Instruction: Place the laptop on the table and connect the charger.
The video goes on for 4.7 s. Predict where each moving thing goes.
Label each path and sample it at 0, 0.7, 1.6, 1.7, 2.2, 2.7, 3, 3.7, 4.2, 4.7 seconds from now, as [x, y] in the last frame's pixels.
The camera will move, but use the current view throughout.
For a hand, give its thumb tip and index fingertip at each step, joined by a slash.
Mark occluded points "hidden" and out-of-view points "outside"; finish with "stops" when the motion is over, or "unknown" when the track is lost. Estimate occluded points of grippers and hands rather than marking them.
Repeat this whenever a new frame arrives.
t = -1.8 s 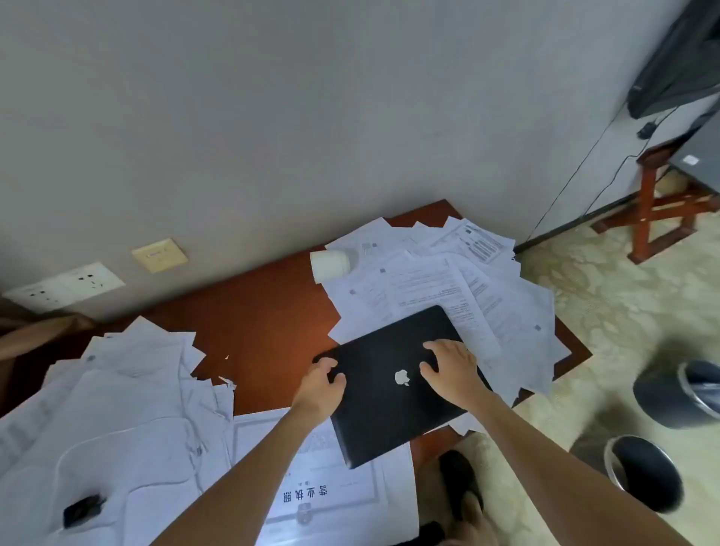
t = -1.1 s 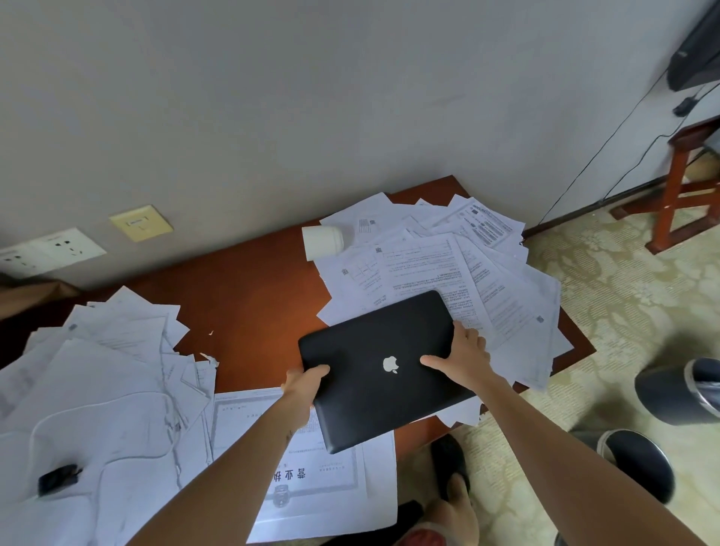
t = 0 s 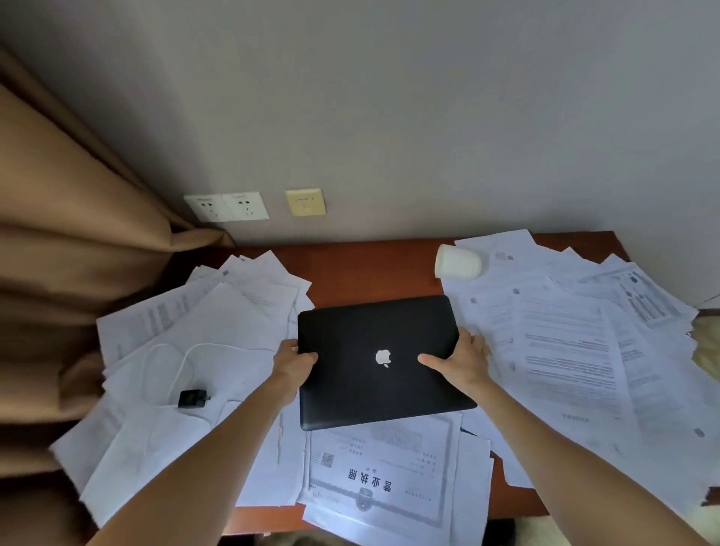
black laptop: [382, 361] [380, 348] stops
black charger plug: [192, 399] [192, 399] [192, 399] [192, 399] [192, 399] [209, 387] [217, 373] [234, 393] [261, 383] [262, 351]
white charging cable: [191, 351] [191, 351] [191, 351] [191, 351] [191, 351] [191, 351] [255, 380] [255, 379] [260, 401] [206, 354]
left hand: [312, 357]/[302, 346] [319, 340]/[316, 330] [223, 427]/[226, 396] [216, 432]/[218, 400] [192, 434]/[197, 396] [204, 401]/[206, 383] [221, 382]/[220, 366] [230, 397]/[226, 387] [264, 388]/[258, 372] [265, 354]/[260, 335]
right hand: [418, 357]/[453, 336] [416, 347]/[450, 331] [302, 388]/[299, 359] [287, 393]/[283, 363] [258, 422]/[263, 408] [264, 402]/[269, 390] [263, 375]/[255, 370] [246, 410]/[237, 403] [277, 404]/[267, 392] [303, 354]/[289, 353]

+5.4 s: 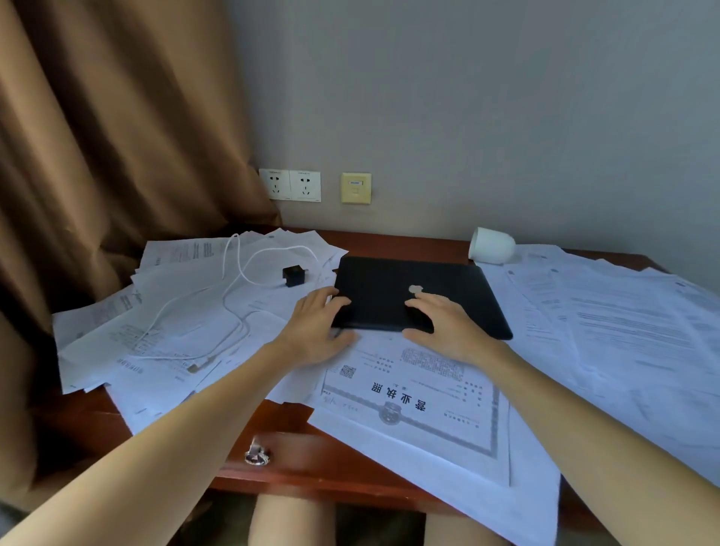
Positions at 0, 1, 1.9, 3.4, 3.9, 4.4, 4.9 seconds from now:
black laptop: [416, 294] [408, 292] [416, 268] [413, 264] [419, 260] stops
white charging cable: [234, 290] [234, 290] [234, 290] [234, 290] [234, 290] [234, 290] [267, 309]
left hand: [357, 329]/[348, 297] [360, 322]/[338, 289] [354, 308]/[345, 308] [350, 303]/[349, 285] [327, 304]/[334, 294] [261, 305]/[270, 285] [276, 282]/[273, 283]
right hand: [404, 330]/[406, 300] [416, 285]/[423, 272] [420, 188]/[440, 199] [424, 231]/[425, 190] [400, 260]/[390, 226] [319, 281]/[309, 257] [301, 279]/[295, 278]

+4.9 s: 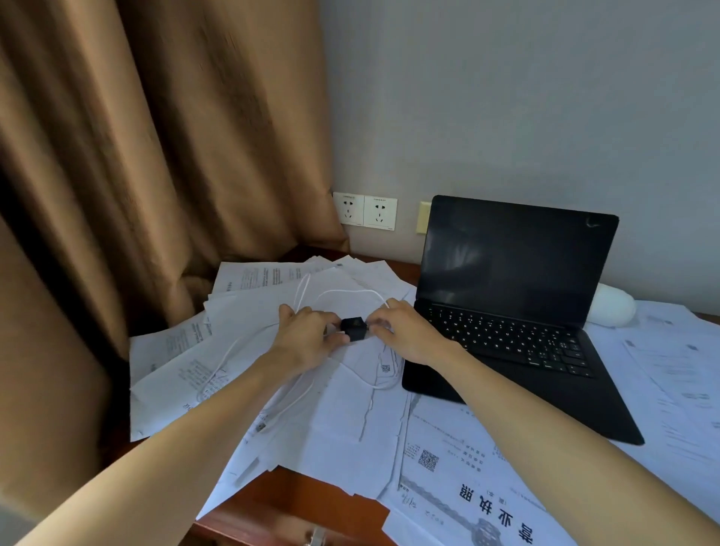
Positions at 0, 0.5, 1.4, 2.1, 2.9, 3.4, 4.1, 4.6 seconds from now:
black charger plug: [353, 328] [355, 253] [376, 227] [376, 216] [376, 208] stops
white charging cable: [338, 362] [320, 351] [327, 292] [326, 297] [324, 294] [325, 296] [330, 294] [354, 278]
left hand: [348, 328]/[343, 327] [344, 258]/[344, 257] [336, 267]/[334, 277] [336, 266]/[334, 277] [335, 258]/[335, 282] [330, 258]/[335, 283] [328, 281]/[329, 278] [316, 315]/[319, 302]
right hand: [374, 326]/[366, 323] [372, 251]/[366, 249] [370, 231]/[370, 232] [376, 212]/[376, 221] [378, 202]/[378, 210] [383, 202]/[380, 212] [381, 273]/[375, 271] [394, 292]/[381, 296]

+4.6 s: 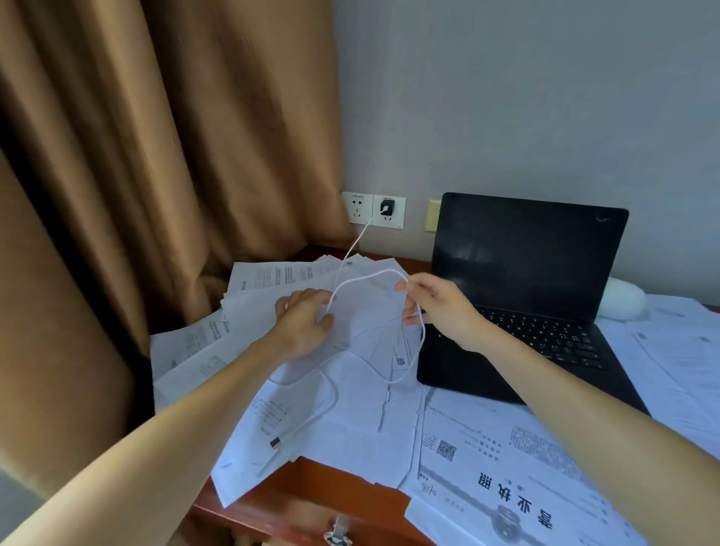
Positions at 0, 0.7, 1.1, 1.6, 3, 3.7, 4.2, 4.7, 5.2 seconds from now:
white charging cable: [371, 274] [458, 202] [484, 135] [557, 228] [639, 211] [634, 318] [620, 327] [617, 346] [587, 328]
left hand: [331, 311]/[332, 299] [388, 191]/[374, 212] [438, 180]/[454, 217] [515, 283]/[522, 269] [533, 170]/[510, 188] [560, 267]/[573, 237] [542, 305]/[548, 279] [551, 328]/[541, 338] [565, 319]/[561, 327]
right hand: [408, 288]/[396, 291] [540, 233]/[532, 231] [544, 175]/[530, 184] [577, 149]/[564, 139] [690, 219]/[656, 213] [675, 289]/[652, 279] [660, 303]/[636, 290] [713, 333]/[697, 322] [619, 341]/[601, 326]

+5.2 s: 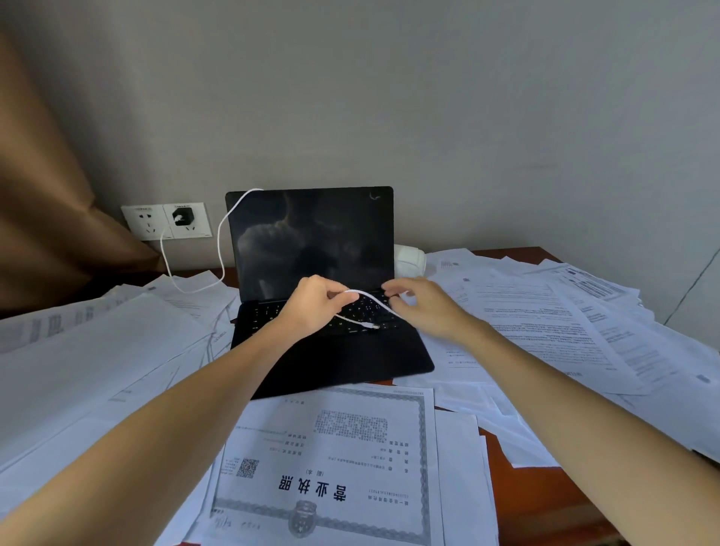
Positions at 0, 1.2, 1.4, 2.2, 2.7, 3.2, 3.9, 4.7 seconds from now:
white charging cable: [371, 297] [324, 267] [300, 253] [311, 246] [335, 250] [396, 276] [410, 303] [483, 291]
left hand: [354, 294]/[354, 302] [273, 264]/[277, 268] [237, 238]/[234, 226] [211, 207]/[218, 198] [257, 253]/[268, 240] [375, 307]/[377, 290] [399, 293]/[406, 296] [393, 302]/[388, 293]
right hand: [393, 302]/[382, 292] [343, 259]/[336, 270] [321, 246]/[314, 256] [331, 244]/[323, 247] [357, 249]/[349, 255] [422, 273]/[417, 276] [450, 290]/[429, 272] [423, 286]/[416, 288]

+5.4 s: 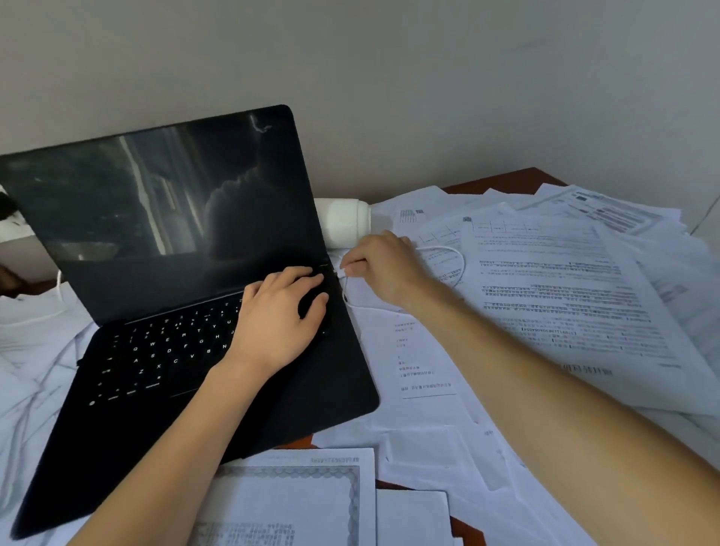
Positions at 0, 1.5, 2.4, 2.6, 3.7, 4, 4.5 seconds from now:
white charging cable: [450, 250] [412, 320] [374, 300] [366, 297] [360, 159] [292, 72] [198, 6]
left hand: [321, 295]/[320, 276] [321, 292]/[320, 270] [343, 282]/[352, 264] [342, 281]/[365, 281] [287, 189]/[294, 196] [221, 101]/[233, 114] [155, 56]/[161, 66]
right hand: [345, 262]/[341, 267] [343, 289]/[340, 259] [395, 335]/[389, 316] [391, 324]/[388, 314] [416, 177]/[403, 203] [357, 128]/[347, 158] [276, 78]/[266, 95]

